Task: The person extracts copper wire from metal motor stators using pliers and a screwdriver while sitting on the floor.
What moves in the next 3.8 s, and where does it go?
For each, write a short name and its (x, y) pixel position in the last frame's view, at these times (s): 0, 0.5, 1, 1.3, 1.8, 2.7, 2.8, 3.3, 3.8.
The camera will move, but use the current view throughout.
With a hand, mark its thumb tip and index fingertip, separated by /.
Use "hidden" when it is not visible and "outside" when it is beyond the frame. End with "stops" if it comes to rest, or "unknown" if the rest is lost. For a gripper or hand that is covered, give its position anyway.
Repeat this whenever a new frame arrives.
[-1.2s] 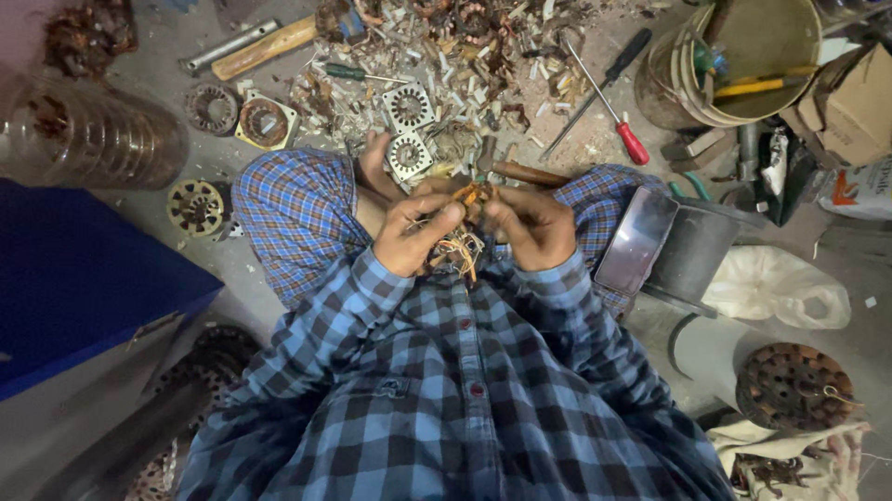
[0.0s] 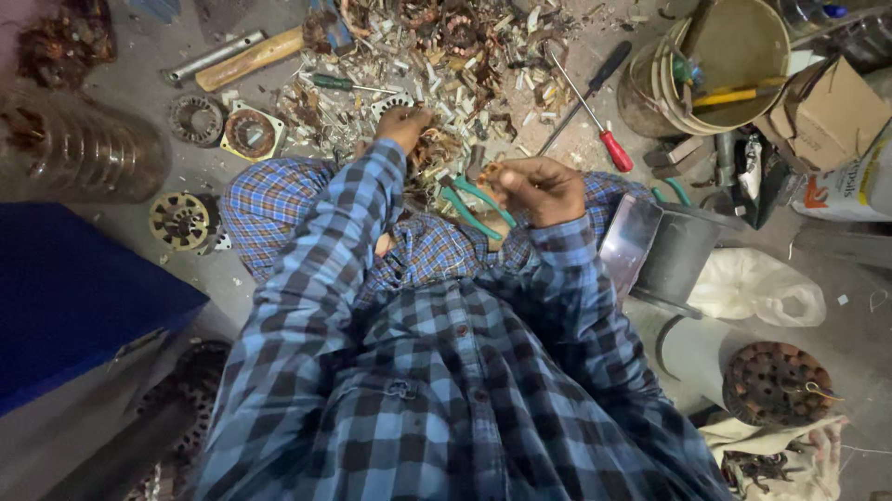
tangled copper wire bundle: (435, 145) (463, 96) stops
small copper coil piece: (491, 174) (498, 154) (483, 153) (477, 144) (439, 123) (500, 131) (502, 128) (487, 128) (486, 133)
small wooden-handled hammer: (478, 160) (478, 160) (481, 163) (482, 165) (483, 166) (629, 24) (605, 23) (570, 48) (547, 67)
left hand: (431, 107)/(425, 114) (422, 90)/(422, 81) (473, 163)/(480, 146) (465, 150)/(472, 135) (438, 107)/(441, 95) (502, 128)/(501, 127) (500, 127)/(499, 124) (483, 126)/(479, 121) (481, 132)/(480, 131)
right hand: (509, 174)/(505, 164) (517, 166)/(516, 151) (497, 161)/(495, 148) (484, 159)/(486, 152) (503, 170)/(510, 159) (630, 96)/(643, 58) (612, 102)/(620, 62) (579, 121)/(570, 86) (566, 127)/(556, 96)

